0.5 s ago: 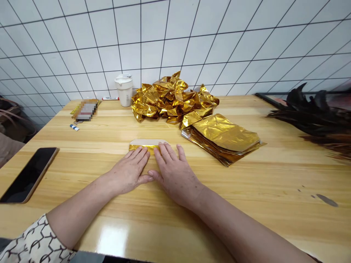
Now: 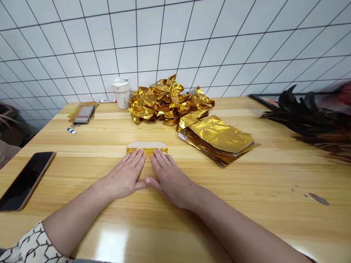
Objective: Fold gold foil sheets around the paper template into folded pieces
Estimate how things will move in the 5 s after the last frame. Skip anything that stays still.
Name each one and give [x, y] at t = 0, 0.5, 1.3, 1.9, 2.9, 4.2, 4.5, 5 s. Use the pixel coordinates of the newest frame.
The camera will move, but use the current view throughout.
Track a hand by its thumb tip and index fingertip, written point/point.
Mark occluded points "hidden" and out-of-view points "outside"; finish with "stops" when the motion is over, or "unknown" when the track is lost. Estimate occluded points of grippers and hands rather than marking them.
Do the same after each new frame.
left hand: [151, 181]/[146, 156] [147, 177]/[139, 152] [152, 176]/[151, 154] [147, 174]/[148, 152] [127, 154]/[134, 157] [131, 156]/[134, 158] [131, 153]/[132, 156] [133, 153]/[130, 156]
right hand: [141, 177]/[148, 156] [150, 171]/[155, 154] [157, 168]/[158, 153] [137, 169]/[143, 149] [148, 162]/[144, 152] [146, 171]/[142, 160] [146, 170]/[145, 165] [142, 175]/[138, 160]

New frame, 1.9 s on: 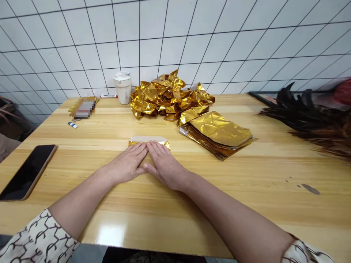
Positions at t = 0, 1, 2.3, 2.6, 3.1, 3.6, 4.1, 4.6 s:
left hand: [148, 168]/[149, 147] [129, 148]/[135, 151] [133, 150]/[135, 153] [133, 148]/[133, 150] [135, 147]/[132, 150] [131, 144]/[128, 145] [135, 152]/[139, 155] [138, 153]/[140, 155]
right hand: [139, 163]/[145, 144] [149, 156]/[146, 147] [148, 165]/[144, 154] [148, 164]/[146, 159] [144, 168]/[140, 154] stops

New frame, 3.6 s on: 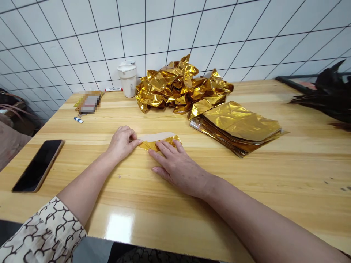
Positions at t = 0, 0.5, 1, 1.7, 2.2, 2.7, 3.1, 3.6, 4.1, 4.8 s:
left hand: [138, 140]/[135, 141] [142, 147]/[146, 151] [145, 148]/[147, 150] [148, 150]/[147, 148] [144, 148]/[147, 148] [149, 151]/[150, 151] [142, 147]/[146, 149] [143, 148]/[148, 151] [145, 149]/[151, 150] [159, 166]/[163, 146]
right hand: [151, 164]/[147, 152] [150, 166]/[148, 151] [151, 165]/[148, 151] [155, 162]/[151, 150] [157, 159]/[153, 147] [154, 160]/[156, 146] [155, 157]/[156, 147] [162, 158]/[157, 154] [175, 145]/[163, 146] [167, 138]/[167, 141]

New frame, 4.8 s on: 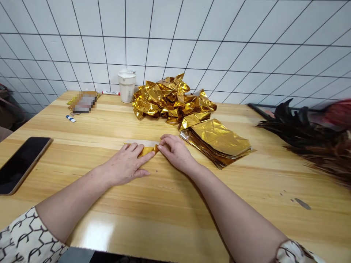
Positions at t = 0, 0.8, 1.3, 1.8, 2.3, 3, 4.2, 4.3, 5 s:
left hand: [149, 171]/[154, 153] [150, 175]/[154, 157] [149, 176]/[152, 157] [129, 146]/[136, 147] [133, 151]/[136, 149] [135, 154]/[137, 151] [135, 151]/[137, 155] [134, 149]/[137, 153] [144, 159]/[144, 154]
right hand: [159, 145]/[158, 148] [157, 144]/[160, 143] [152, 149]/[149, 153] [153, 149]/[152, 152] [152, 151]/[152, 151] [150, 153]/[150, 149] [151, 150]/[149, 151] stops

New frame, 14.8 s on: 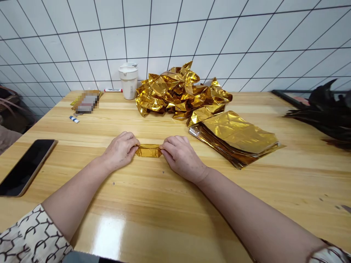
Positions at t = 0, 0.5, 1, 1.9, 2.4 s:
left hand: [135, 145]/[139, 147] [146, 154]/[153, 156] [147, 154]/[153, 155] [134, 153]/[138, 152] [136, 153]/[136, 154]
right hand: [161, 148]/[159, 152] [162, 148]/[156, 151] [152, 153]/[151, 149] [162, 154]/[163, 153] [160, 153]/[166, 154]

